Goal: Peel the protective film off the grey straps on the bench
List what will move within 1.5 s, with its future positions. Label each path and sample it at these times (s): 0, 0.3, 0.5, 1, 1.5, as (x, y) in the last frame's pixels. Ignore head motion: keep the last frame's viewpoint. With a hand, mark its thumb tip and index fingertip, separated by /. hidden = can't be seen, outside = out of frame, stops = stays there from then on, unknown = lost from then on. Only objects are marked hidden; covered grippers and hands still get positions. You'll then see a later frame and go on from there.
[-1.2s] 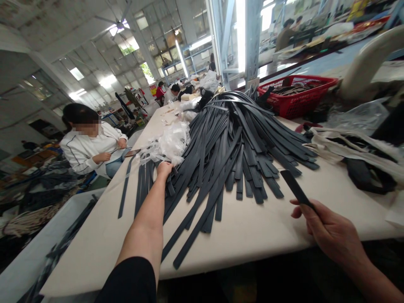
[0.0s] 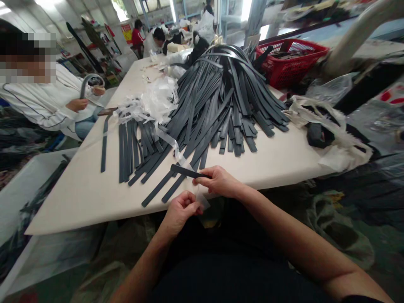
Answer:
dark grey strap: (197, 175) (198, 178) (205, 174) (243, 222) (236, 206)
clear plastic film sleeve: (181, 158) (181, 160) (180, 157) (191, 171) (195, 168)
left hand: (201, 203)/(195, 205) (210, 206)/(210, 201) (211, 199)/(212, 202) (221, 193)/(221, 193) (228, 198)/(228, 197)
right hand: (196, 181)/(194, 186) (197, 182)/(196, 186) (204, 178)/(202, 182) (249, 227)/(252, 240) (243, 212)/(239, 218)

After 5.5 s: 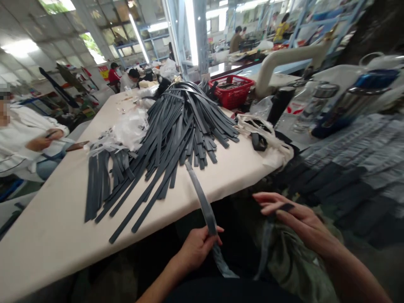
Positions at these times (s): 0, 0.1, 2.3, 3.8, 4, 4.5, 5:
dark grey strap: (222, 265) (227, 268) (400, 127) hidden hidden hidden hidden
clear plastic film sleeve: (229, 274) (233, 276) outside hidden hidden hidden hidden
clear plastic film sleeve: hidden hidden hidden hidden (127, 131) (132, 159) (121, 185)
left hand: (217, 235)/(222, 232) (226, 243)/(231, 242) (287, 149)/(293, 145) (138, 146)/(130, 137) (140, 138)/(141, 135) (138, 174)/(140, 174) (134, 214)/(136, 216)
right hand: (276, 211)/(265, 214) (251, 186)/(240, 194) outside unknown

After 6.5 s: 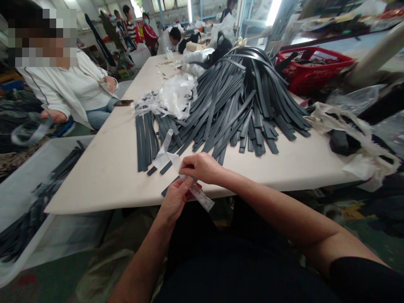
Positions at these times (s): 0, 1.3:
clear plastic film sleeve: (177, 164) (138, 170)
left hand: (192, 179)/(195, 181) (158, 175)/(159, 177)
right hand: (183, 171)/(183, 174) (204, 181)/(203, 183)

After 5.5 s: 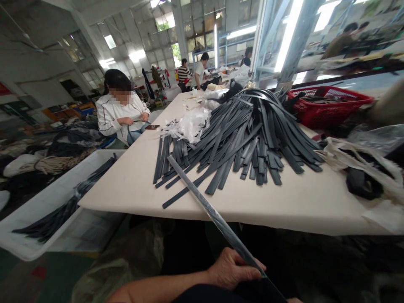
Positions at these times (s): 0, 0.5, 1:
clear plastic film sleeve: (230, 236) (255, 248) (249, 286)
dark grey strap: (235, 242) (255, 248) (245, 284)
left hand: (263, 276)/(263, 267) (214, 207)/(221, 203) (219, 195)/(220, 189)

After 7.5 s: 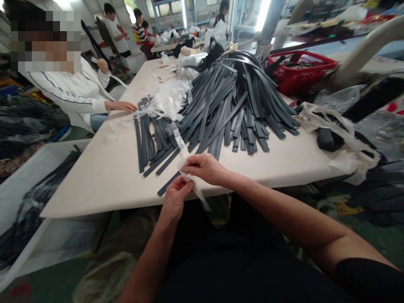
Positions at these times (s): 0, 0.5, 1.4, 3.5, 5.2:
clear plastic film sleeve: (184, 156) (189, 155) (7, 116) (125, 201) (174, 201)
dark grey strap: hidden hidden (208, 146) (218, 223) (209, 215)
left hand: (194, 182)/(192, 179) (212, 196)/(214, 197) (11, 121)/(37, 119) (160, 209)/(166, 207) (222, 222)/(223, 218)
right hand: (183, 170)/(185, 174) (188, 166)/(190, 169) (196, 155)/(193, 157) (225, 224)/(237, 235) unknown

